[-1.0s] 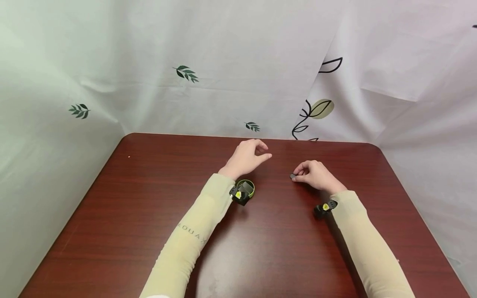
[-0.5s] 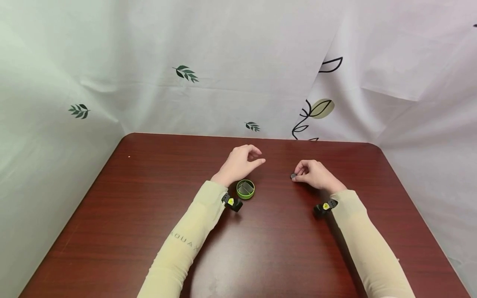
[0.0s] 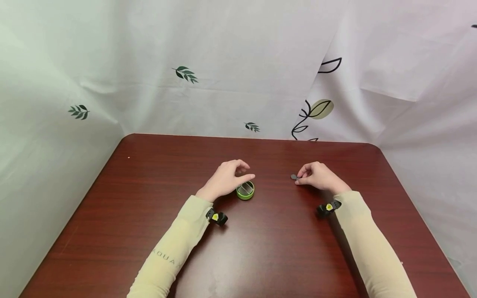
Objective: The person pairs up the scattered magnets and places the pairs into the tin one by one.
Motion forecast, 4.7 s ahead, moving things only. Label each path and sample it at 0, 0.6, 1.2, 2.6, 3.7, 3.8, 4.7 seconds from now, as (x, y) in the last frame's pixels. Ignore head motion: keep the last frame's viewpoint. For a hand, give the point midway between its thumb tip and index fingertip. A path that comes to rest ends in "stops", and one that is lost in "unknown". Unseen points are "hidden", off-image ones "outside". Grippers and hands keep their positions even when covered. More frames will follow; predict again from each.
small dark magnet pair: (294, 177) (292, 176) (291, 177) (290, 175) (284, 174) (282, 174) (264, 177)
left hand: (248, 173) (248, 177) (248, 185) (245, 192) stops
right hand: (296, 182) (293, 179) (293, 180) (291, 178) (283, 176) (282, 176) (264, 180)

